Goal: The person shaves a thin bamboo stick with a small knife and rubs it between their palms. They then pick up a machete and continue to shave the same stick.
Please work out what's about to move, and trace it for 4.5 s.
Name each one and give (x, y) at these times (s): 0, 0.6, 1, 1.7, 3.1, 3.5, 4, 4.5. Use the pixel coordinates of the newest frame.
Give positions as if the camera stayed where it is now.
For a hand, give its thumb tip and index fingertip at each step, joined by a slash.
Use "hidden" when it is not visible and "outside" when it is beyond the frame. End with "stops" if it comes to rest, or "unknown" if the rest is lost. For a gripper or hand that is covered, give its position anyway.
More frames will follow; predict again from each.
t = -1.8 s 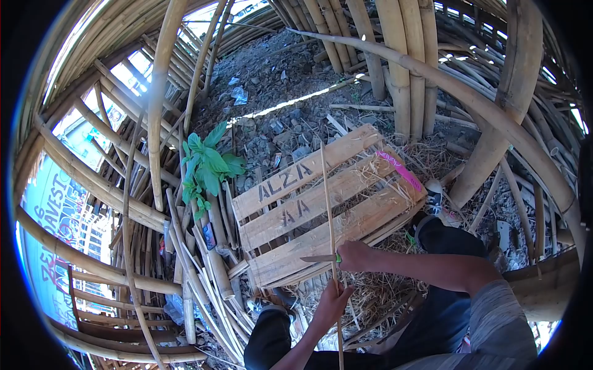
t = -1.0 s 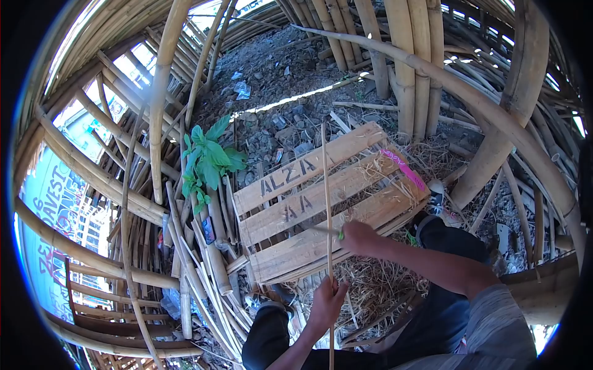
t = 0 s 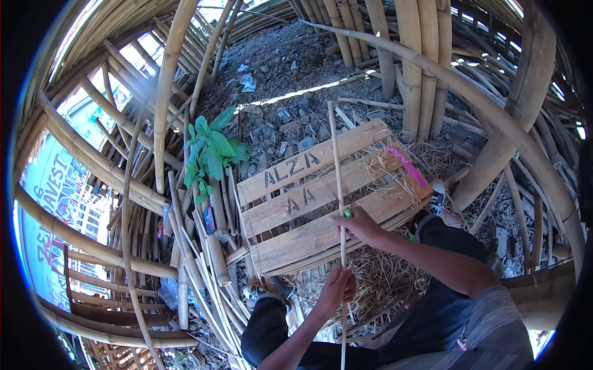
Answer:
thin bamboo stick: (343, 233) (333, 240) (330, 242) (328, 243) (327, 236) (327, 239) (329, 245) (324, 240)
small green-handled knife: (346, 211) (338, 224) (337, 229) (328, 250) (335, 238) (333, 234) (338, 229) (331, 254)
left hand: (349, 266)/(349, 276) (335, 260)/(341, 268) (331, 261)/(338, 268) (329, 260)/(332, 273) (331, 262)/(328, 276) stops
right hand: (332, 216)/(344, 231) (326, 242)/(335, 243) (328, 237)/(338, 241) (330, 254)/(340, 251) (342, 243)/(349, 241) (341, 241)/(348, 239) (343, 237)/(350, 233) (343, 236)/(349, 236)

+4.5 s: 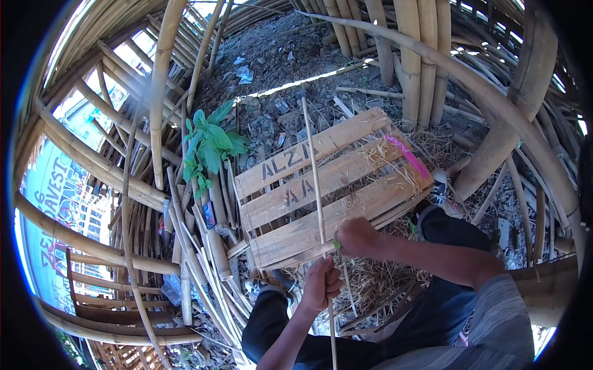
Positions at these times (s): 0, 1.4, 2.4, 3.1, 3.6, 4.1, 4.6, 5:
thin bamboo stick: (322, 233) (330, 229) (324, 225) (322, 231) (333, 229) (352, 215) (343, 221) (332, 234)
small green-handled knife: (331, 246) (342, 209) (335, 234) (331, 245) (336, 227) (362, 171) (358, 175) (339, 208)
left hand: (330, 257)/(325, 274) (333, 253)/(338, 265) (327, 253)/(332, 267) (330, 255)/(331, 268) (340, 263)/(340, 278) (349, 264)/(350, 281) (346, 257)/(350, 273) (337, 254)/(343, 265)
right hand: (343, 227)/(349, 227) (328, 226)/(334, 226) (341, 236)/(344, 230) (339, 235)/(348, 232) (341, 222)/(351, 220) (349, 175)/(349, 192) (346, 186)/(348, 195) (330, 220)/(342, 227)

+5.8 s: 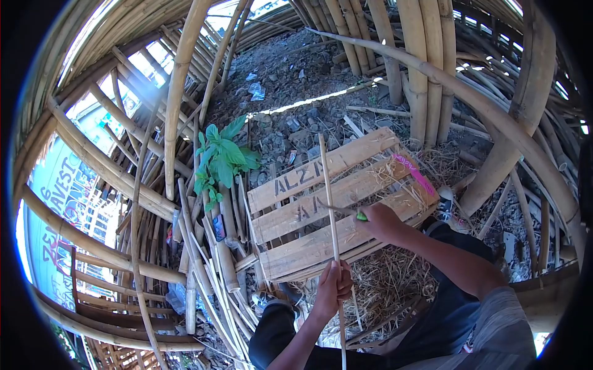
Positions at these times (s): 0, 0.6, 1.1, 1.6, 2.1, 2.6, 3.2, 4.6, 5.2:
thin bamboo stick: (335, 250) (347, 252) (367, 264) (344, 255) (349, 262) (378, 260) (378, 263) (347, 281) (350, 283)
small green-handled knife: (355, 214) (358, 214) (388, 163) (345, 250) (352, 241) (402, 165) (397, 164) (364, 208) (347, 253)
left hand: (335, 263)/(345, 272) (351, 271)/(352, 281) (365, 283)/(365, 295) (350, 272)/(350, 286) (355, 277)/(353, 291) (374, 290)/(369, 304) (376, 288)/(374, 303) (349, 269)/(349, 286) (356, 275)/(353, 290)
right hand: (351, 221)/(364, 223) (366, 215)/(365, 207) (391, 172)/(398, 171) (357, 243)/(360, 237) (363, 242)/(370, 235) (391, 163)/(390, 177) (389, 161)/(386, 178) (358, 216)/(362, 220) (359, 251)/(363, 246)

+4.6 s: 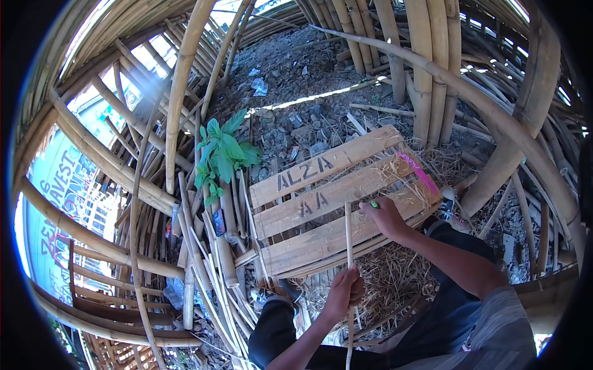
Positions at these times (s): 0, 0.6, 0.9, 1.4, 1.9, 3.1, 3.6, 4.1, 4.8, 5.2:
thin bamboo stick: (350, 277) (357, 279) (354, 279) (340, 283) (349, 273) (362, 250) (345, 254) (357, 242) (355, 247) (338, 248)
small green-handled knife: (372, 203) (352, 249) (371, 210) (378, 206) (389, 206) stops
left hand: (353, 266)/(353, 283) (359, 272)/(357, 287) (358, 269)/(355, 283) (345, 271)/(345, 283) (341, 255)/(352, 268) (358, 272)/(363, 280) (347, 270)/(353, 277) (360, 278)/(363, 284) (357, 276)/(361, 278) (338, 267)/(342, 265)
right hand: (362, 213)/(366, 217) (363, 248)/(366, 243) (377, 220)/(383, 215) (380, 203)/(387, 198) (346, 230)/(344, 232) (357, 208)/(360, 213) (344, 260)/(346, 259) (355, 218)/(356, 225) (353, 241)/(358, 247) (354, 250)/(366, 256)

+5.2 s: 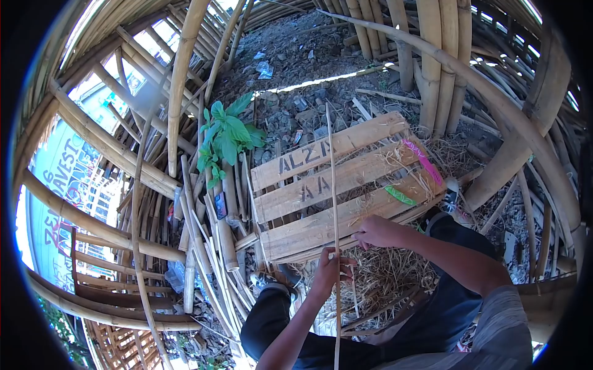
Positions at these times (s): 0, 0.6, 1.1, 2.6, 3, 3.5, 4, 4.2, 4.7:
thin bamboo stick: (336, 236) (344, 231) (348, 241) stops
left hand: (337, 254)/(341, 252) (319, 243)/(325, 242) (322, 242)/(348, 223) (377, 269)/(369, 226) (369, 262)/(359, 218) (370, 257)/(357, 221) (360, 243)/(350, 213) (289, 224)/(300, 196) (320, 222)/(358, 203)
right hand: (354, 238)/(366, 244) (342, 244)/(342, 233) (323, 279)/(305, 255) (382, 187)/(334, 200) (395, 175)/(345, 183) (401, 172)/(349, 177) (389, 177)/(337, 186) (387, 188)/(335, 195) (345, 213)/(336, 188)

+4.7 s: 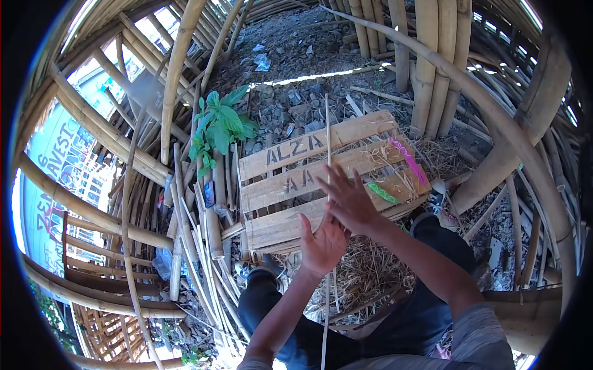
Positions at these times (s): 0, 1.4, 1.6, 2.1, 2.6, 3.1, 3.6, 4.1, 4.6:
dark-handled machete: hidden hidden hidden (252, 248) (252, 248) (253, 244) (252, 241) (239, 239) (206, 227)
left hand: (299, 213)/(338, 197) (282, 220)/(268, 211) (293, 240)/(284, 231) (311, 279)/(302, 273) (282, 287)/(270, 284) (271, 287)/(261, 279) (280, 296)/(271, 289) (267, 286)/(260, 281) (288, 284)/(280, 279)
right hand: (325, 205)/(317, 180) (315, 191)/(314, 173) (315, 188)/(316, 174) (286, 241)/(286, 236) (281, 279)/(283, 275) (273, 269)/(277, 262) (270, 269)/(275, 260) (246, 264)/(256, 262) (223, 250)/(229, 251)

